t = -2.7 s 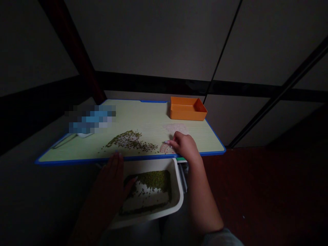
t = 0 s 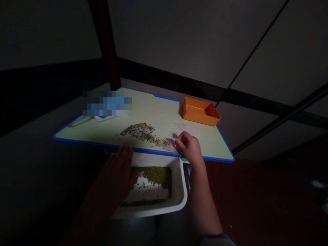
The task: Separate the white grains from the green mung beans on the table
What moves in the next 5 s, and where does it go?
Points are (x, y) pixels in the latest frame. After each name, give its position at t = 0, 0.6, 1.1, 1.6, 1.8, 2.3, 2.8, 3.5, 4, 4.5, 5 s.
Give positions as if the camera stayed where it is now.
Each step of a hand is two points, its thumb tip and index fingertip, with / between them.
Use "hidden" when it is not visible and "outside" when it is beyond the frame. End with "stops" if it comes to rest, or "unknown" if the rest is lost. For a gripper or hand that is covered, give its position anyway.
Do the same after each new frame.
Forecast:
clear pink plastic protractor: (171, 145) (171, 146) (168, 145) (162, 147) (160, 144) (155, 142) (155, 145) (163, 145) (166, 137) (169, 135) (170, 137)
right hand: (173, 139)/(179, 143) (173, 140)/(178, 143) (172, 139)/(177, 143) (163, 145)/(169, 149) (162, 140)/(169, 145) (157, 137)/(165, 141) (158, 141)/(166, 145) (165, 139)/(171, 144) (169, 130)/(173, 136) (173, 128)/(177, 135) (174, 130)/(179, 137)

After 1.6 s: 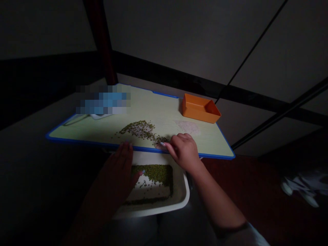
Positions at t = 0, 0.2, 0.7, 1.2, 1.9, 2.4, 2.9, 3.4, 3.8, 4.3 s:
clear pink plastic protractor: (163, 146) (161, 142) (156, 140) (155, 143) (163, 143) (166, 135) (169, 133) (171, 135) (179, 137) (179, 140)
right hand: (164, 143)/(170, 147) (163, 138)/(170, 142) (158, 135)/(165, 139) (158, 139)/(166, 143) (166, 136)/(172, 142) (169, 128)/(173, 134) (173, 126)/(177, 132) (174, 128)/(179, 134) (182, 131)/(188, 138) (181, 134)/(187, 140)

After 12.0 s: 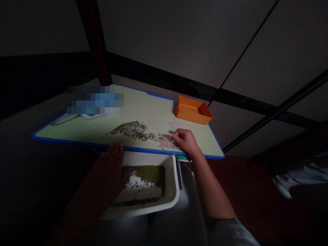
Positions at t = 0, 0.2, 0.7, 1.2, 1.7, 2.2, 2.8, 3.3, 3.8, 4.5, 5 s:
clear pink plastic protractor: (167, 140) (167, 142) (167, 144) (168, 141) (161, 142) (174, 140) (161, 149) (167, 146) (172, 143) (172, 140) (171, 140)
right hand: (169, 135)/(176, 141) (169, 136)/(176, 142) (169, 138)/(176, 143) (170, 135)/(176, 141) (163, 136)/(170, 142) (177, 134)/(183, 143) (160, 153)/(157, 148) (166, 149)/(164, 146) (172, 147)/(171, 146) (170, 144)/(169, 140) (171, 144)/(170, 143)

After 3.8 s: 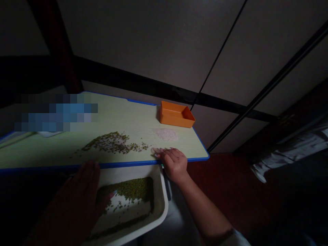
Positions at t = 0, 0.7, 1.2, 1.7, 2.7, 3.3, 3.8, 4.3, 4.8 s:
clear pink plastic protractor: (157, 152) (157, 148) (156, 149) (156, 143) (158, 132) (155, 140) (156, 143) (153, 148) (153, 155)
right hand: (158, 157)/(157, 155) (155, 153)/(154, 149) (156, 153)/(156, 152) (157, 144)/(159, 145) (160, 129)/(161, 132) (158, 134)/(158, 138) (159, 138)/(159, 142) (155, 142)/(157, 147) (153, 148)/(153, 150)

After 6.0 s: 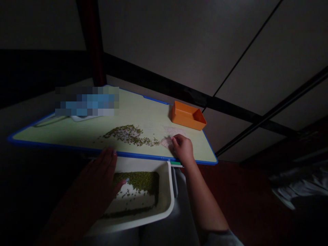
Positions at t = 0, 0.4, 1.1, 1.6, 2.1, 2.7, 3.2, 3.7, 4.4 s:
clear pink plastic protractor: (167, 142) (166, 143) (166, 142) (165, 140) (161, 141) (165, 144) (163, 147) (162, 145) (162, 149)
right hand: (172, 137)/(171, 141) (171, 138)/(170, 143) (170, 137)/(170, 142) (169, 135)/(169, 139) (165, 136)/(164, 140) (169, 139)/(169, 143) (166, 140)/(166, 145) (165, 139)/(165, 143) (163, 142)/(164, 147)

